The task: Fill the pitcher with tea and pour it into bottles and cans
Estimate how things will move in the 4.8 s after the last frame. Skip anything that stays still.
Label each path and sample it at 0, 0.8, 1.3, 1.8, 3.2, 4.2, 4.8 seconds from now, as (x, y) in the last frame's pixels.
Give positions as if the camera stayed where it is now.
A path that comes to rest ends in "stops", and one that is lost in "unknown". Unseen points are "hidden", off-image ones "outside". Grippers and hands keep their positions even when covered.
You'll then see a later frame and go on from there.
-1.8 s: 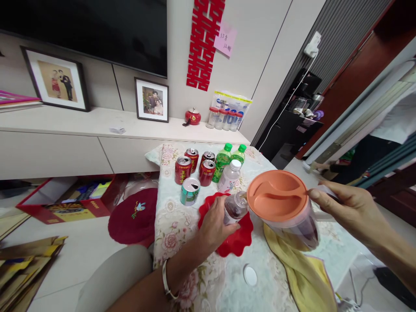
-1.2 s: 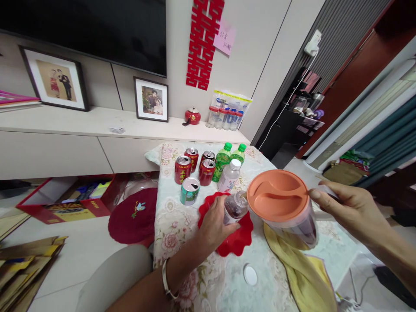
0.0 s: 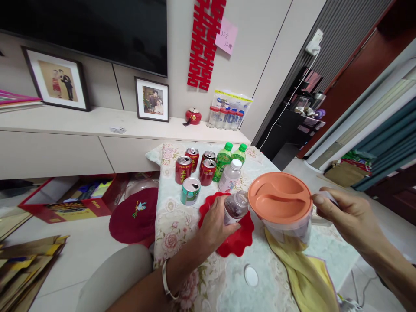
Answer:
clear pitcher with orange lid: (282, 211) (281, 214) (281, 216) (286, 203) (274, 191) (282, 181) (282, 181)
white bottle cap: (251, 275) (251, 275) (251, 275) (251, 275) (251, 275) (260, 206) (246, 199)

